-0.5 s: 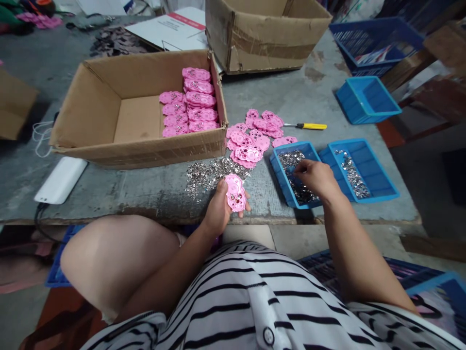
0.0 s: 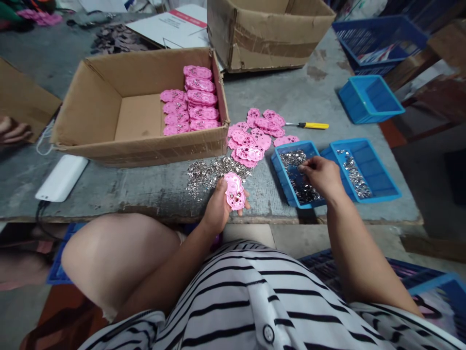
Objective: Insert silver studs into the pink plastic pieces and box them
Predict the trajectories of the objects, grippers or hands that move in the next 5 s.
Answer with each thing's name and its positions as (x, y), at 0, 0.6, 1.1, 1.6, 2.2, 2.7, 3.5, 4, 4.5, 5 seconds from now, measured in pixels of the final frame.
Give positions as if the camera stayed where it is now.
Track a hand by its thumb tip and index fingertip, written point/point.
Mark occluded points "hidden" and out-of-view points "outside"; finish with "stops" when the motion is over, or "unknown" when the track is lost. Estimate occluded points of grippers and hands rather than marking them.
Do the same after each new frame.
pink plastic piece: (234, 191) (231, 184) (227, 184) (227, 184) (226, 185) (229, 186) (229, 187) (231, 187) (232, 189) (230, 193)
blue tray with fewer silver studs: (360, 170) (360, 170) (360, 170) (360, 170) (360, 170) (363, 171) (343, 180) stops
left hand: (229, 174)/(241, 179) (224, 175)/(233, 173) (222, 179)/(225, 166) (221, 179)/(231, 169) (235, 191)/(229, 179) (238, 193)/(232, 180) (238, 193)/(232, 181) (241, 194)/(235, 182) (247, 194)/(238, 187) (247, 199)/(238, 189)
right hand: (299, 168)/(298, 169) (244, 187)/(247, 193) (237, 185)/(241, 194) (239, 186)/(244, 185) (278, 170)/(280, 165) (346, 173)/(339, 176) (334, 188)/(330, 190) (318, 170)/(323, 175) (244, 187)/(247, 194) (240, 194)/(242, 198)

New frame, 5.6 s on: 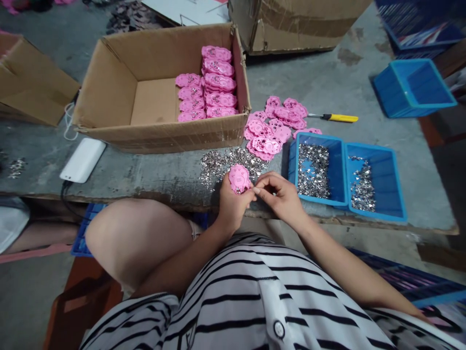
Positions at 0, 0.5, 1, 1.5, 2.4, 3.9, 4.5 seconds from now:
pink plastic piece: (240, 180) (250, 186) (251, 189) stops
left hand: (256, 190)/(244, 179) (247, 177)/(250, 168) (245, 177)/(250, 165) (247, 178)/(252, 166) (250, 181)/(254, 167) (255, 183)/(262, 174) (254, 182)/(255, 172)
right hand: (253, 188)/(258, 194) (257, 183)/(260, 193) (253, 187)/(259, 194) (253, 187)/(259, 195) (254, 188)/(260, 195) (254, 189)/(266, 201) (254, 188)/(262, 197)

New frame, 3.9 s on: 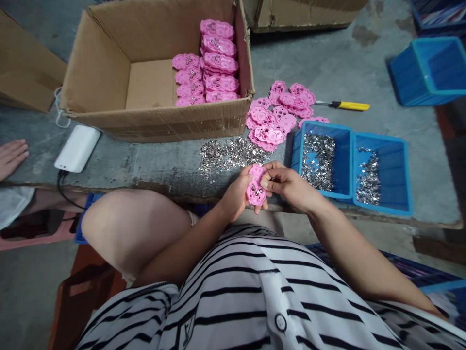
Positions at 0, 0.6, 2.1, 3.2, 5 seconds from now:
pink plastic piece: (256, 185) (256, 182) (257, 181) (226, 153) hidden
left hand: (256, 174)/(264, 165) (256, 174)/(257, 163) (265, 187)/(265, 164) (241, 158)/(229, 135) (275, 51)/(302, 16)
right hand: (255, 180)/(267, 193) (256, 179)/(264, 188) (265, 177)/(260, 179) (284, 203)/(276, 205) (284, 199)/(277, 202)

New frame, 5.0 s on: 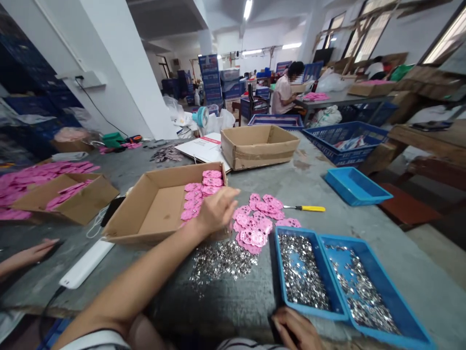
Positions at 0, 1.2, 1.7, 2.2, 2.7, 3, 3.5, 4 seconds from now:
pink plastic piece: hidden (253, 214) (242, 253) (225, 263) (210, 272) (216, 278) (216, 271) (220, 257)
blue tray full of silver studs: (307, 271) (307, 271) (307, 271) (307, 271) (307, 271) (307, 271) (307, 271) (294, 276)
blue tray with fewer silver studs: (367, 288) (367, 288) (367, 288) (367, 288) (367, 288) (367, 288) (367, 288) (354, 286)
left hand: (232, 202)/(240, 193) (255, 221)/(249, 199) (242, 272)/(243, 231) unknown
right hand: (276, 321)/(272, 326) (275, 320)/(272, 330) (273, 317)/(271, 327) (274, 314)/(271, 322) (271, 313)/(271, 324) (265, 318)/(265, 329) (320, 255)/(332, 256) (312, 277)/(323, 282)

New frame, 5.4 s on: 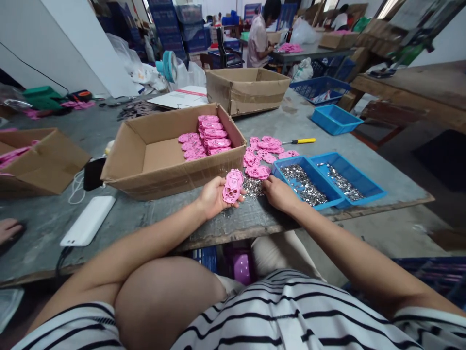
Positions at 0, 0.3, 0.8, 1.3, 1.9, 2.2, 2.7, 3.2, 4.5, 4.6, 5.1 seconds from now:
left hand: (229, 182)/(244, 182) (229, 182)/(243, 183) (227, 187)/(239, 190) (238, 185)/(241, 188) (245, 185)/(244, 183) (245, 184)/(245, 182) (243, 188)/(243, 185) (242, 189)/(242, 186) (239, 194)/(234, 184) (238, 193)/(233, 181) (233, 178)/(239, 174)
right hand: (265, 190)/(261, 189) (263, 193)/(261, 190) (264, 189)/(260, 190) (258, 187)/(260, 189) (259, 187)/(262, 189) (262, 186)/(262, 187) (268, 203)/(266, 203) (254, 195)/(258, 192) (240, 192)/(243, 191) (240, 188)/(244, 191) (243, 179)/(249, 184)

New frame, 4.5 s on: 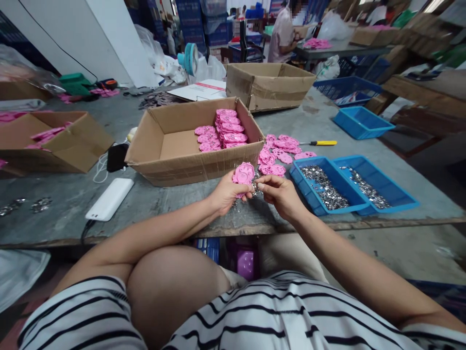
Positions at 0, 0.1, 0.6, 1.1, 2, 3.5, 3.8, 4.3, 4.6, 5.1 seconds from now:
pink plastic piece: (243, 177) (242, 176) (247, 173) (250, 179) (248, 178) (251, 188) (251, 189) (247, 183) (243, 180) (243, 180)
left hand: (254, 189)/(249, 178) (253, 188)/(248, 176) (249, 172)/(256, 169) (263, 194)/(253, 168) (260, 192)/(254, 167) (252, 196)/(256, 183) (253, 197)/(256, 184) (262, 193)/(253, 179) (261, 190)/(249, 177) (254, 193)/(248, 177)
right hand: (256, 186)/(258, 186) (256, 183)/(259, 186) (260, 174)/(265, 180) (260, 180)/(266, 188) (254, 182)/(261, 184) (322, 186)/(317, 189) (324, 180)/(323, 185) (265, 180)/(268, 186) (252, 182)/(256, 188) (250, 186)/(254, 191)

